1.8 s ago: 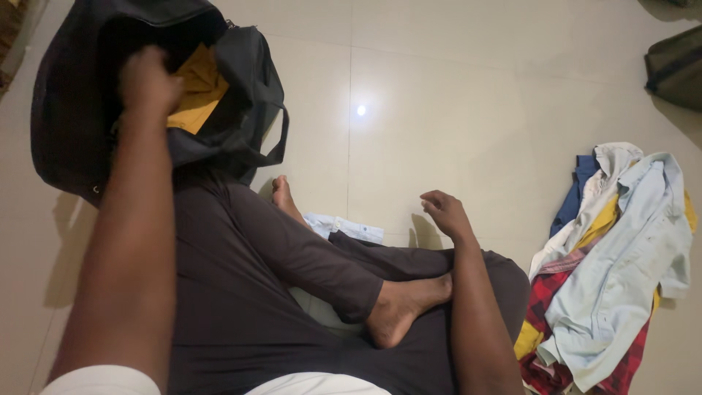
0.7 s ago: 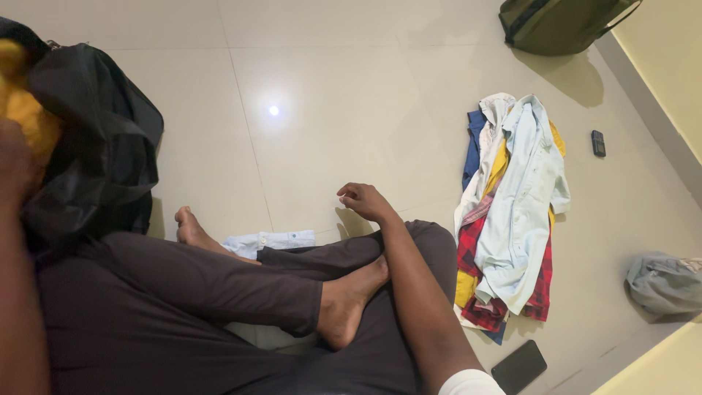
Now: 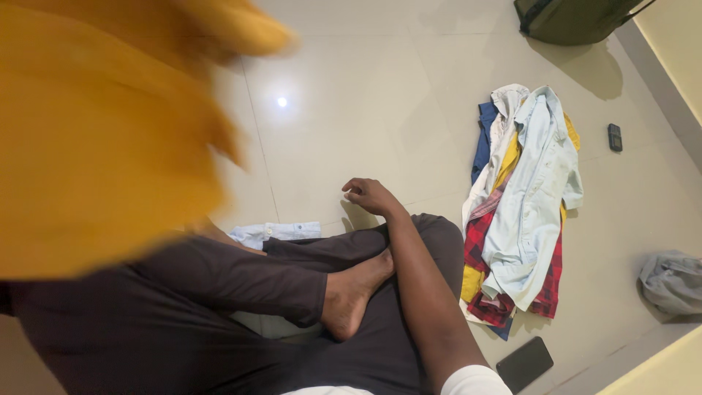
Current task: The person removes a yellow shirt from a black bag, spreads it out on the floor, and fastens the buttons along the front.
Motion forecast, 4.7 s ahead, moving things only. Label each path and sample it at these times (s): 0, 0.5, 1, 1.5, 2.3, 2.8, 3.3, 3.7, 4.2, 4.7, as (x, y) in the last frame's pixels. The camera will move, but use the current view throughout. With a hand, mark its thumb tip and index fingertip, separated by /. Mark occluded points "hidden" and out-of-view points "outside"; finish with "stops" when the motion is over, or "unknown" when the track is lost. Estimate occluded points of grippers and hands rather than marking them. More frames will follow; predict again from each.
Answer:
yellow long-sleeved button-up shirt: (104, 126) (327, 137) (320, 163) (332, 179) (333, 183) (332, 180) (331, 185) (331, 188) stops
left hand: (226, 111)/(230, 89) (280, 122)/(261, 109) (288, 192)/(274, 161) (305, 194)/(293, 176) (309, 186)/(292, 170) (310, 183)/(309, 172) (327, 189)/(314, 164) (319, 195)/(318, 178) (301, 222)/(302, 208) (300, 229)/(297, 214)
right hand: (348, 196)/(347, 190) (350, 197)/(352, 191) (353, 191)/(369, 183) (361, 185)/(379, 157) (359, 177)/(373, 166) (357, 178)/(359, 169) (336, 209)/(330, 191) (352, 182)/(349, 172) (341, 206)/(339, 185) (340, 201)/(333, 175)

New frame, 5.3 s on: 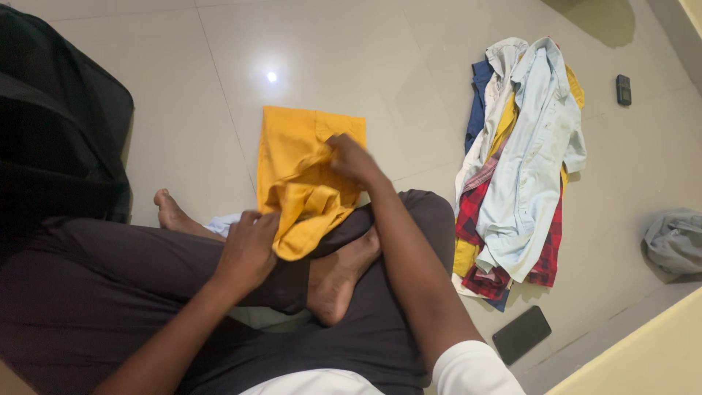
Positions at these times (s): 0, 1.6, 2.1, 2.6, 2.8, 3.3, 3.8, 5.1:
yellow long-sleeved button-up shirt: (308, 178) (244, 119) (260, 105) (267, 99) (277, 98) (274, 87) (280, 91) (292, 98)
left hand: (267, 245)/(281, 216) (224, 158)/(217, 136) unknown
right hand: (331, 168)/(327, 144) (346, 134)/(341, 132) (348, 130)/(334, 144) (319, 165)/(323, 163) (315, 175)/(319, 170) (307, 159)/(301, 141) (332, 152)/(341, 142) (346, 162)/(344, 157)

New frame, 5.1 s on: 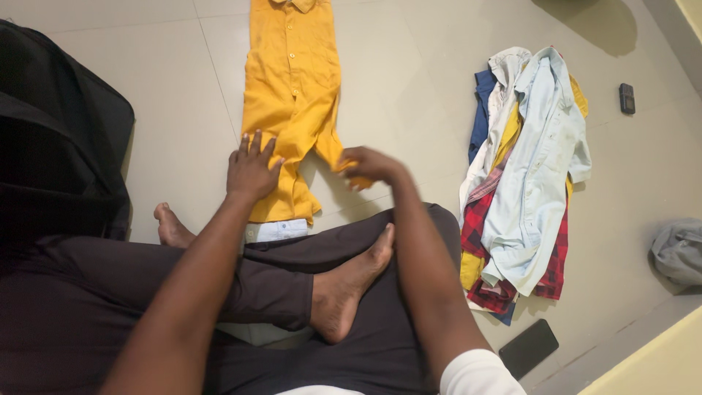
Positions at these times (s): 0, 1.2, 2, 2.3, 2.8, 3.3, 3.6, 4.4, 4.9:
yellow long-sleeved button-up shirt: (293, 101) (311, 95) (324, 88) (323, 89) (322, 89) (316, 99) (313, 104) (315, 100) (309, 104)
left hand: (284, 160)/(274, 136) (288, 148)/(295, 146) (215, 138)/(202, 126) (249, 156)/(228, 133) (247, 152)/(217, 127) (265, 153)/(246, 127) (262, 144)/(245, 116) (265, 133)/(246, 107) (248, 117)/(228, 94)
right hand: (348, 169)/(345, 163) (306, 175)/(306, 145) (368, 146)/(370, 135) (363, 151)/(367, 140) (361, 152)/(366, 140) (332, 169)/(328, 163) (337, 154)/(341, 138) (346, 162)/(349, 137) (344, 135)/(354, 111)

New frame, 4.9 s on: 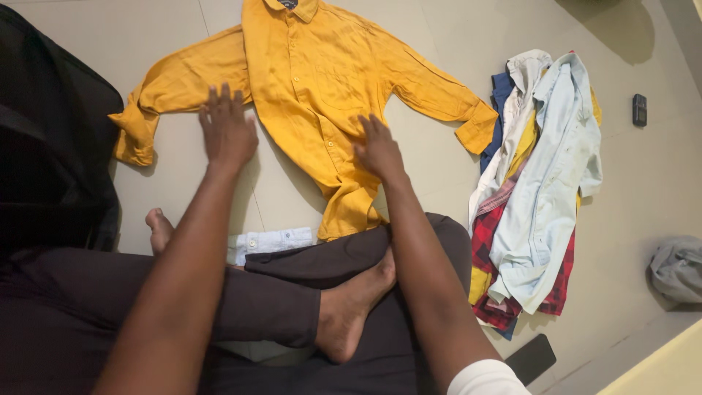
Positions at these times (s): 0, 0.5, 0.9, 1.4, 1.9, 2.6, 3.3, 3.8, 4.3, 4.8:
yellow long-sleeved button-up shirt: (318, 108) (321, 112) (328, 111) (327, 111) (324, 110) (324, 117) (331, 121) (331, 116) (334, 109) (331, 115)
left hand: (250, 117)/(230, 90) (244, 117)/(228, 96) (261, 124)/(234, 96) (291, 127)/(291, 130) (292, 127)/(299, 119) (242, 126)/(258, 128) (289, 173)/(265, 128) (272, 139)/(233, 125) (297, 169)/(295, 158) (277, 157)/(261, 131)
right hand: (354, 143)/(366, 118) (369, 132)/(381, 134) (376, 130)/(391, 132) (381, 145)/(384, 147) (391, 134)/(389, 131) (400, 143)/(403, 146) (355, 175)/(377, 138) (399, 135)/(422, 126) (398, 151)/(397, 153) (372, 158)/(384, 140)

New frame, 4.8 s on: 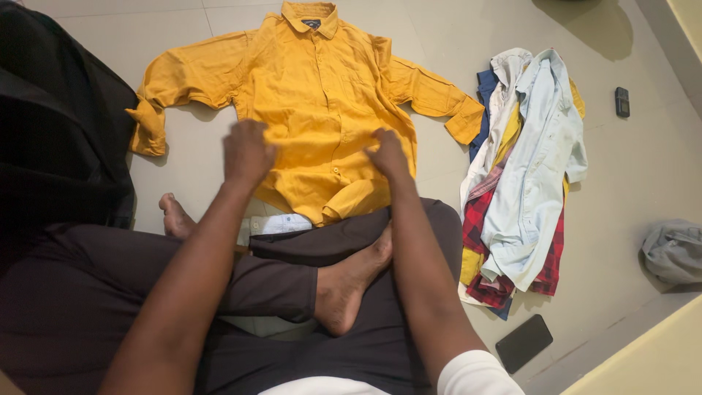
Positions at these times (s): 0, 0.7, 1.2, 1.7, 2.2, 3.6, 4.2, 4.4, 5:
yellow long-sleeved button-up shirt: (326, 110) (320, 104) (333, 98) (332, 96) (323, 110) (319, 117) (318, 111) (319, 113) (324, 119)
left hand: (276, 149)/(261, 126) (295, 129)/(272, 117) (356, 112)/(345, 90) (337, 90)/(322, 68) (275, 162)/(244, 162) (246, 163)/(221, 144) (292, 198)/(274, 154) (288, 173)/(267, 139) (279, 153)/(258, 121)
right hand: (367, 150)/(377, 133) (345, 168)/(351, 137) (336, 190)/(340, 183) (340, 160)/(348, 150) (380, 161)/(390, 156) (397, 152)/(408, 143) (363, 169)/(370, 149) (363, 159)/(372, 135) (376, 145)/(388, 127)

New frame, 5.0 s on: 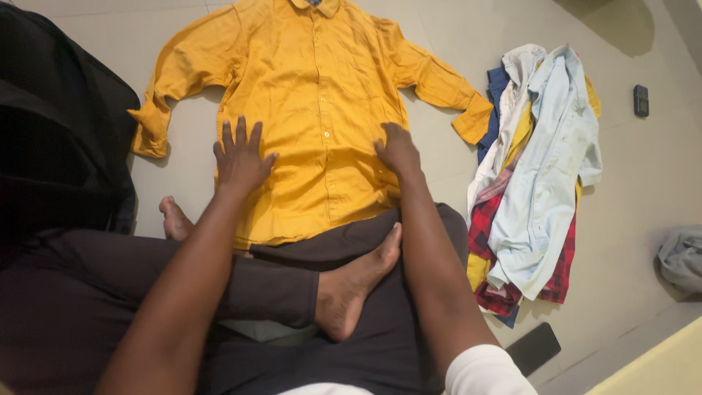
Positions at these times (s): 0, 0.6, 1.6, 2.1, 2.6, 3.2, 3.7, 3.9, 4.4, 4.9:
left hand: (277, 156)/(255, 123) (264, 141)/(245, 113) (259, 108)/(235, 89) (277, 116)/(261, 87) (334, 134)/(327, 104) (324, 115)/(315, 86) (350, 115)/(341, 85) (345, 99)/(334, 71) (325, 140)/(317, 107) (289, 190)/(266, 140)
right hand: (374, 146)/(385, 128) (383, 129)/(395, 115) (402, 108)/(422, 97) (380, 109)/(396, 84) (362, 122)/(378, 99) (349, 201)/(350, 180) (344, 196)/(353, 188) (342, 187)/(351, 179) (366, 163)/(376, 161) (375, 186)/(389, 187)

